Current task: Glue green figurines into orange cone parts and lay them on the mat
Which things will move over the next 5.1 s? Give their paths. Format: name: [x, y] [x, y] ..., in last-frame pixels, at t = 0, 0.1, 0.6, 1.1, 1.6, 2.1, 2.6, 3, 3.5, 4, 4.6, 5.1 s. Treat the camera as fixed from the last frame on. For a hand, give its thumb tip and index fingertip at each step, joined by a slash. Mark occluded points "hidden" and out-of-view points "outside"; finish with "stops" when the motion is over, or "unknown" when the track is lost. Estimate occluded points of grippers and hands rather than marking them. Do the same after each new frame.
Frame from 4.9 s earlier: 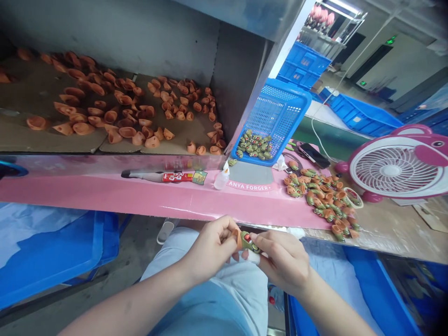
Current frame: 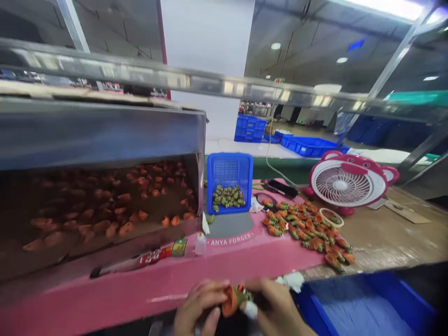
green figurine with orange cone attached: [236, 299] [238, 291] [238, 301] [238, 313] [239, 316] [239, 318] [243, 320] [246, 330] outside [244, 321] [243, 324] outside
left hand: [218, 312]/[228, 301] [218, 313]/[230, 302] [224, 305]/[229, 302] [229, 302]/[233, 307] [232, 304]/[236, 296] [233, 310]/[240, 296] [240, 331]/[242, 295] outside/[244, 302] outside/[245, 309] [244, 331]/[243, 303] outside/[239, 302] outside/[241, 308]
right hand: [245, 305]/[243, 294] [246, 304]/[243, 290] [247, 309]/[243, 293] [247, 333]/[245, 316] [242, 335]/[250, 322] outside/[252, 329] outside/[257, 335] outside outside [248, 328]/outside [249, 334]/outside outside

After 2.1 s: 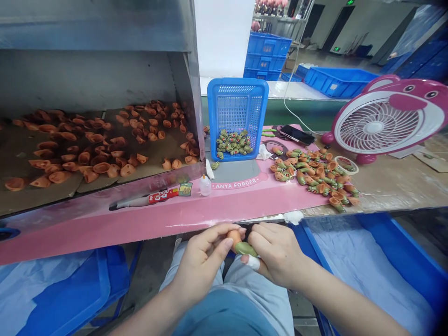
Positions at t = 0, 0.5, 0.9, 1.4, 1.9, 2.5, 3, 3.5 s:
green figurine with orange cone attached: [240, 245] [243, 246] [246, 253] [248, 258] [244, 246] [243, 247] [245, 258] [244, 251]
left hand: [234, 239]/[241, 229] [240, 254]/[244, 228] [239, 263]/[245, 233] [239, 270]/[246, 239] [244, 253]/[244, 233] [240, 257]/[240, 232] [233, 269]/[242, 237] [229, 262]/[237, 241]
right hand: [242, 260]/[252, 251] [249, 259]/[256, 255] [253, 267]/[258, 262] [255, 279]/[260, 269] [248, 250]/[258, 257] [248, 256]/[254, 256] [250, 277]/[259, 267] [251, 262]/[253, 254]

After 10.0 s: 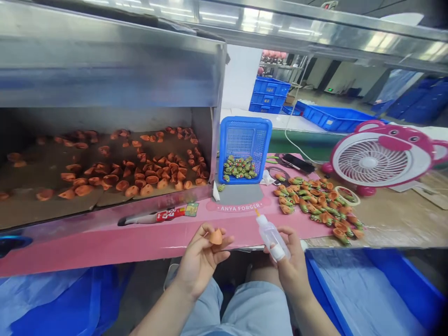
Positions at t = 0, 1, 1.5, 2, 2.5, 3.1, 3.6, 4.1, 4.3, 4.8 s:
clear plastic glue bottle: [273, 239] [286, 295] [280, 292] [285, 292] [281, 293] [281, 291] [283, 291] [281, 294] [281, 294] [281, 290]
orange cone part: [216, 237] [234, 263] [235, 263] [234, 261] [235, 262] [236, 264] [235, 265] [233, 263] stops
left hand: [217, 238]/[212, 232] [239, 257]/[237, 255] [239, 257]/[237, 257] [238, 257]/[236, 254] [235, 255]/[238, 252] [235, 256]/[239, 254] [236, 257]/[239, 254] [234, 257]/[237, 254] stops
right hand: [271, 243]/[274, 232] [280, 304]/[286, 274] [276, 297]/[279, 276] [279, 296]/[281, 276] [276, 299]/[279, 277] [278, 299]/[284, 275] [277, 298]/[283, 273] [278, 297]/[280, 277] [279, 300]/[280, 279] [277, 295]/[279, 279]

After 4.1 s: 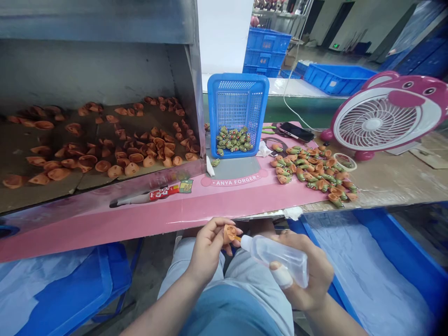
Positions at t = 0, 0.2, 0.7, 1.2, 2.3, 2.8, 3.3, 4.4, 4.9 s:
clear plastic glue bottle: [277, 259] [277, 258] [277, 254] [278, 250] [261, 207] [217, 179] stops
orange cone part: [229, 233] [228, 232] [227, 232] [228, 232] [211, 217] [193, 216] [185, 219] [220, 229] [223, 230]
green figurine: [215, 162] [215, 162] [215, 162] [215, 162] [215, 162] [215, 162] [212, 161] [230, 227] [229, 229]
left hand: [229, 227]/[232, 225] [228, 226]/[230, 223] [228, 227]/[230, 223] [227, 227]/[230, 224] [216, 216]/[215, 212] [197, 214]/[196, 211] [188, 214]/[188, 211] [219, 222]/[224, 221] [221, 223]/[228, 223]
right hand: [274, 261]/[276, 243] [275, 263]/[276, 244] [273, 259]/[275, 244] [272, 255]/[277, 242] [260, 212]/[264, 203] [216, 188]/[217, 174] [216, 159]/[220, 160] [237, 237]/[236, 225] [242, 241]/[230, 227]

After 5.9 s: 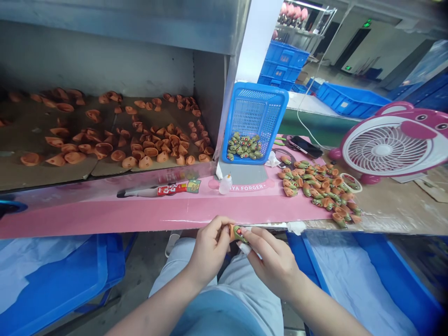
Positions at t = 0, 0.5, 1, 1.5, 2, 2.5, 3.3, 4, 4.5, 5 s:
orange cone part: [232, 232] [233, 244] [236, 241] [238, 241] [236, 240] [239, 239] [241, 235] [234, 229] [241, 234] [240, 235]
green figurine: [240, 233] [245, 241] [248, 238] [249, 238] [249, 238] [258, 239] [259, 236] [252, 234] [258, 241] [256, 242]
left hand: [229, 228]/[236, 228] [233, 238]/[238, 231] [239, 240]/[239, 235] [239, 241]/[240, 235] [236, 240]/[236, 231] [232, 248]/[242, 237] [239, 247]/[243, 230] [243, 242]/[238, 230] [243, 232]/[244, 237] [240, 226]/[241, 235]
right hand: [253, 245]/[241, 232] [260, 252]/[247, 239] [262, 250]/[247, 235] [262, 253]/[247, 238] [260, 251]/[246, 236] [258, 248]/[253, 235] [255, 241]/[252, 234] [254, 243]/[247, 232] [250, 245]/[256, 242] [247, 245]/[256, 244]

